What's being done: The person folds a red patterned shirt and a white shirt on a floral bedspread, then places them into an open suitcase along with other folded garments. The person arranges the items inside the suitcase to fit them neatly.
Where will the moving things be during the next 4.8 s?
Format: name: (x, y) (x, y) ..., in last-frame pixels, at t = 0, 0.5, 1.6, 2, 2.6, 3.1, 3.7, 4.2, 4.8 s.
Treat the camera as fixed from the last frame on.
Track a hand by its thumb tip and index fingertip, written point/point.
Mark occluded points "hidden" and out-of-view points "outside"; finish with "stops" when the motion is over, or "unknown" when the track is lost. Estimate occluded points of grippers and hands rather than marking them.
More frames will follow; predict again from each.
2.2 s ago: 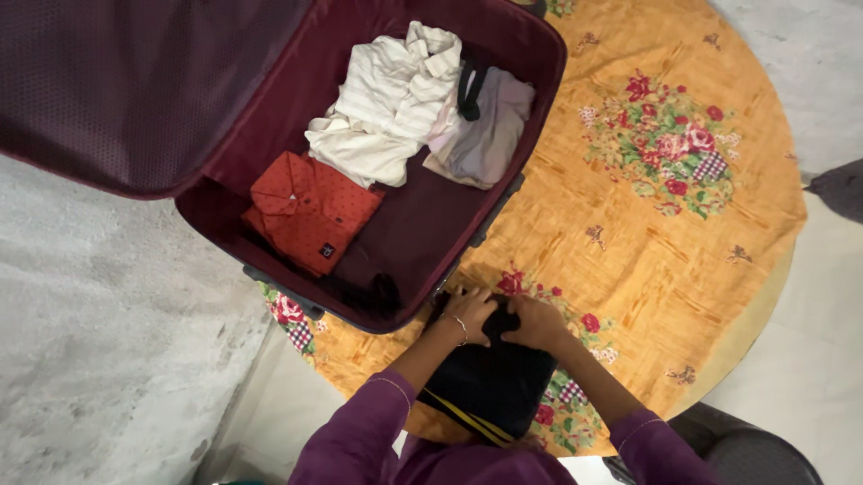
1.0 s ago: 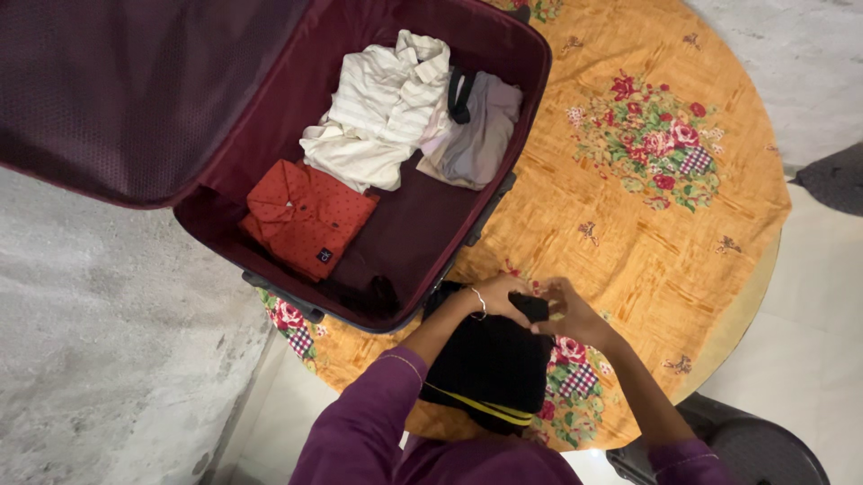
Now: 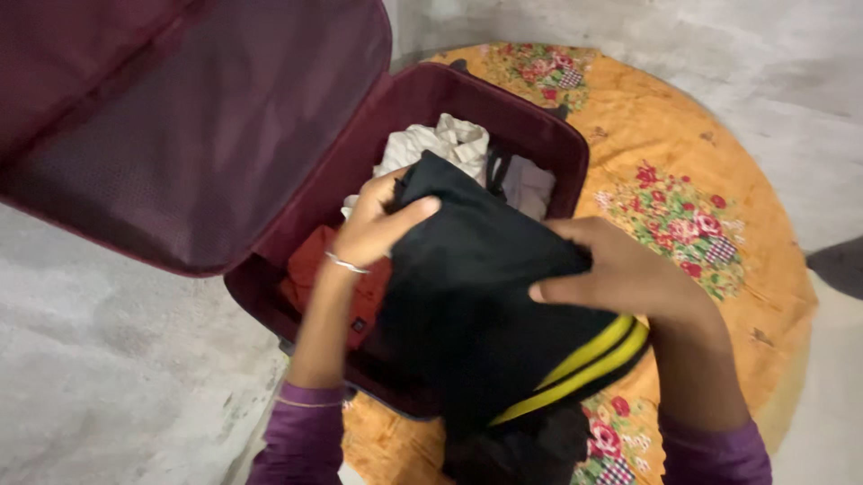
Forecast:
black garment with yellow stripes: (492, 296) (468, 281) (462, 286) (466, 279) (463, 281) (455, 277) stops
dark charcoal folded garment: (526, 451) (526, 451) (526, 451) (526, 451) (526, 451) (526, 451) (523, 445) (521, 454) (601, 396)
black strap with buckle clip: (410, 371) (410, 371) (410, 371) (410, 371) (410, 371) (410, 371) (410, 371) (410, 371) (378, 354)
left hand: (426, 216)/(428, 192) (441, 286)/(410, 253) (430, 277)/(432, 272) (434, 292)/(426, 282) (433, 297)/(426, 292) (462, 307)/(447, 304) (535, 417)/(543, 371) (526, 420)/(522, 380) (499, 360)/(494, 347)
right hand: (535, 294)/(520, 259) (500, 270)/(510, 252) (509, 279)/(514, 276) (517, 282)/(526, 272) (525, 265)/(529, 260) (524, 274)/(524, 267) (561, 426)/(582, 413) (547, 453)/(556, 443) (621, 412)/(631, 364)

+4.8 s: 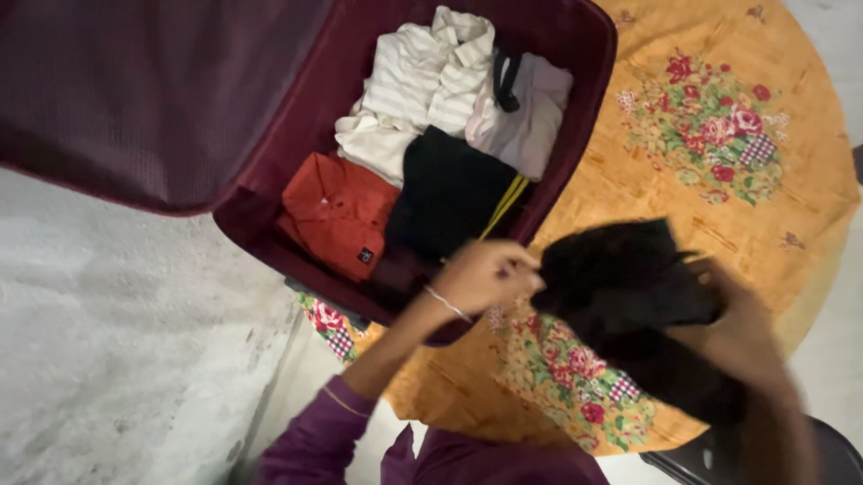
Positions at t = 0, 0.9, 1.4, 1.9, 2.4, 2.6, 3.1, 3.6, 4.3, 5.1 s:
dark charcoal folded garment: (636, 310) (459, 163) (438, 184) (456, 182) (414, 222) (402, 260) (410, 277) (424, 278) (423, 279) (426, 285)
black strap with buckle clip: (389, 274) (324, 257) (382, 285) (347, 267) (306, 247) (315, 257) (329, 248) stops
left hand: (526, 285)/(517, 269) (330, 245)/(334, 248) (374, 269)/(365, 265) (414, 285)/(412, 276) (294, 224)/(293, 221) (296, 233)/(292, 232) (393, 266)/(364, 231) (387, 265)/(369, 225) (414, 349)/(422, 342) (442, 314)/(442, 310)
right hand: (663, 328)/(677, 275) (465, 169)/(496, 119) (463, 182)/(500, 129) (474, 183)/(515, 141) (433, 226)/(465, 159) (445, 272)/(473, 218) (456, 284)/(464, 223) (482, 243)/(497, 224) (464, 267)/(474, 256) (453, 244)/(473, 241)

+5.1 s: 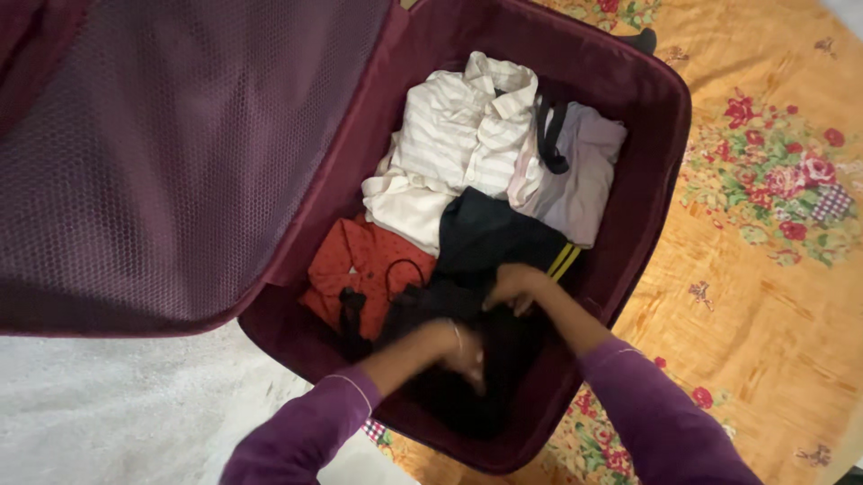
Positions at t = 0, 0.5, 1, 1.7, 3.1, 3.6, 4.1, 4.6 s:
dark charcoal folded garment: (458, 350) (485, 316) stops
lavender folded garment: (574, 175) (574, 175) (574, 175) (574, 175) (582, 150) (585, 151) (584, 147) (571, 150)
left hand: (478, 387)/(476, 378) (431, 224)/(403, 202) (468, 201)/(452, 178) (513, 248)/(500, 214) (507, 254)/(508, 210) (507, 252)/(508, 209) (489, 208)/(486, 195) (401, 132)/(387, 134)
right hand: (486, 305)/(506, 300) (461, 234)/(465, 196) (491, 197)/(502, 173) (503, 186)/(519, 169) (526, 169)/(531, 155) (536, 164)/(548, 157) (523, 161)/(531, 154) (498, 170)/(505, 163)

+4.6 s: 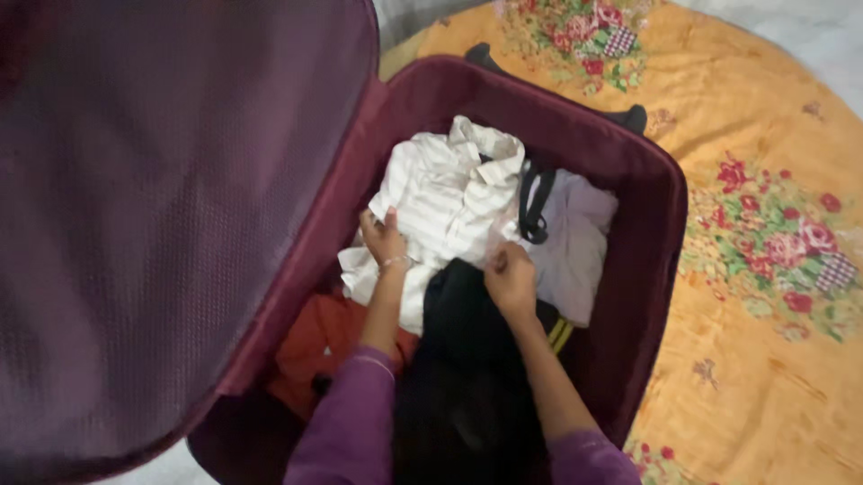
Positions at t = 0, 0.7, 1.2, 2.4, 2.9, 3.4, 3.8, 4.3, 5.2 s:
lavender folded garment: (568, 242) (577, 215) (544, 228) (576, 234) (565, 232) stops
left hand: (392, 206)/(379, 206) (517, 255)/(525, 217) (486, 266)/(479, 230) (504, 278)/(516, 242) (500, 272)/(496, 241) (503, 269)/(492, 237) stops
right hand: (491, 255)/(499, 248) (558, 214)/(571, 205) (542, 219)/(573, 191) (521, 233)/(544, 203) (521, 216)/(549, 190) (498, 195)/(527, 174) (513, 179)/(536, 160) (532, 189)/(541, 172) (528, 186)/(530, 172)

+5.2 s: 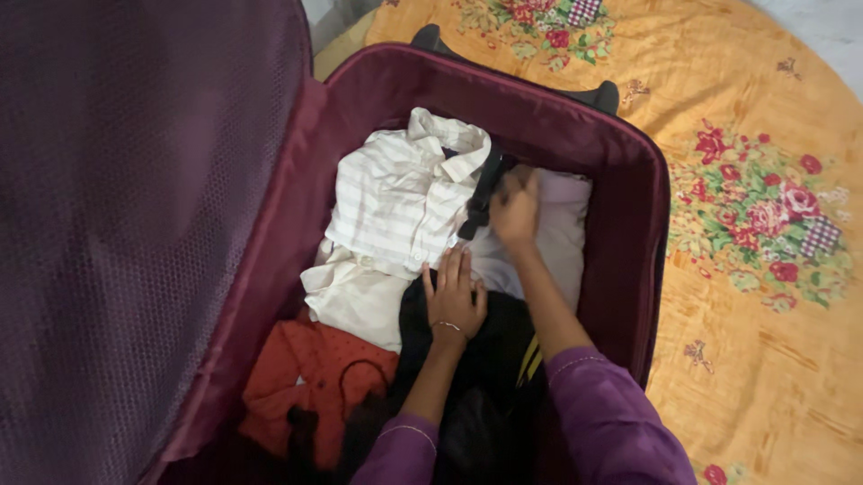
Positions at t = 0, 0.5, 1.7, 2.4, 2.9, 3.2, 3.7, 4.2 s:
dark charcoal folded garment: (472, 434) (472, 434) outside outside outside outside stops
black double strap with buckle: (481, 197) (481, 197) (481, 197) (481, 197) (481, 197) (496, 217) stops
black strap with buckle clip: (301, 434) (301, 434) (301, 434) (301, 434) (301, 434) (323, 437) (337, 432) (345, 404)
lavender folded garment: (542, 236) (540, 235) (541, 261) stops
left hand: (479, 283)/(464, 250) (480, 282)/(465, 251) (451, 402)/(441, 363) (426, 447)/(422, 398) (409, 395)/(395, 373) (331, 413)/(317, 405) (328, 399)/(322, 397) (337, 364)/(341, 361)
right hand: (503, 192)/(505, 177) (504, 187)/(503, 176) (479, 384)/(499, 382) (482, 444)/(477, 392) (463, 376)/(475, 357) (487, 272)/(486, 247) (494, 285)/(482, 255) (492, 252)/(494, 235)

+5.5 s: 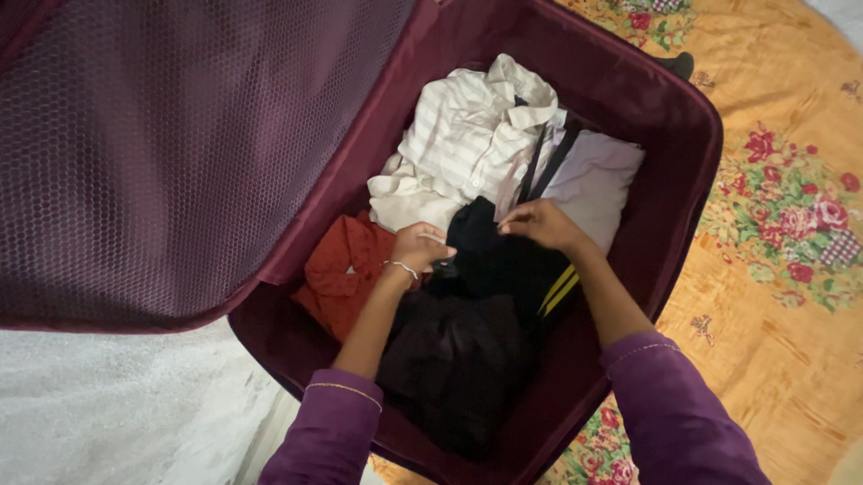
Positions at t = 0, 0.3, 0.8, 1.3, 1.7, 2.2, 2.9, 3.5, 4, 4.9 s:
black double strap with buckle: (542, 167) (528, 169) (527, 168) (531, 170) (532, 162) (526, 164) (526, 163) (517, 167) (521, 171) (524, 175)
black strap with buckle clip: (440, 272) (451, 269) (449, 264) (443, 256) (426, 262) (461, 260) (454, 248) stops
left hand: (453, 251)/(445, 238) (459, 245)/(451, 238) (455, 240)/(450, 235) (449, 232)/(450, 234) (433, 236)/(440, 263) (469, 247)/(471, 270) (455, 244)/(464, 254) (457, 243)/(460, 252) (461, 246)/(466, 254) (455, 223)/(463, 258)
right hand: (505, 228)/(500, 226) (478, 244)/(471, 245) (469, 243)/(462, 244) (466, 240)/(462, 236) (477, 218)/(470, 218) (474, 226)/(473, 224) (483, 216)/(467, 209) (474, 226)/(459, 218) (478, 227)/(465, 220) (469, 218)/(473, 251)

